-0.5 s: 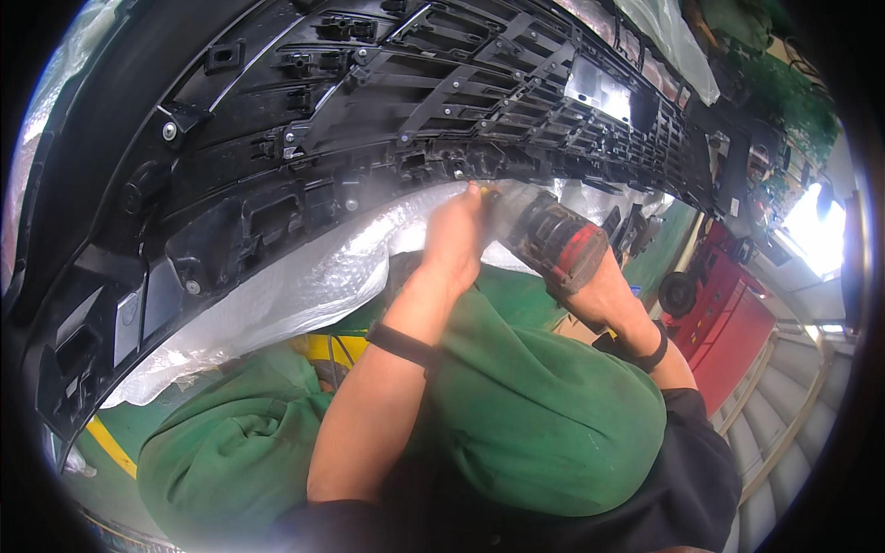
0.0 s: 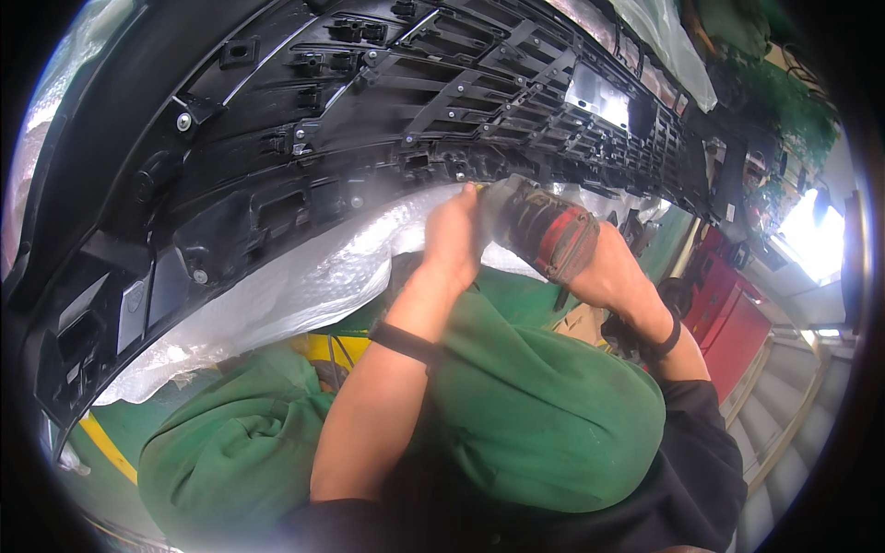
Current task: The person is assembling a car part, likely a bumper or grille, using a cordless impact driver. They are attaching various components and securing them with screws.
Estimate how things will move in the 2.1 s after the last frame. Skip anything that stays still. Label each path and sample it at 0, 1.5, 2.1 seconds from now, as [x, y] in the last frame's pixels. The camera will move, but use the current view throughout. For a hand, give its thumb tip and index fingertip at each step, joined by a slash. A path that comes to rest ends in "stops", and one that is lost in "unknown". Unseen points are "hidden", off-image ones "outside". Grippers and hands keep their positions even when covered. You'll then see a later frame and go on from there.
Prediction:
red and black cordless impact driver: [542, 229] [514, 226] [511, 241]
left hand: [466, 183]/[488, 186] [443, 179]/[474, 178] [451, 179]/[468, 182]
right hand: [548, 262]/[552, 242] [529, 257]/[536, 243] [504, 276]/[507, 254]

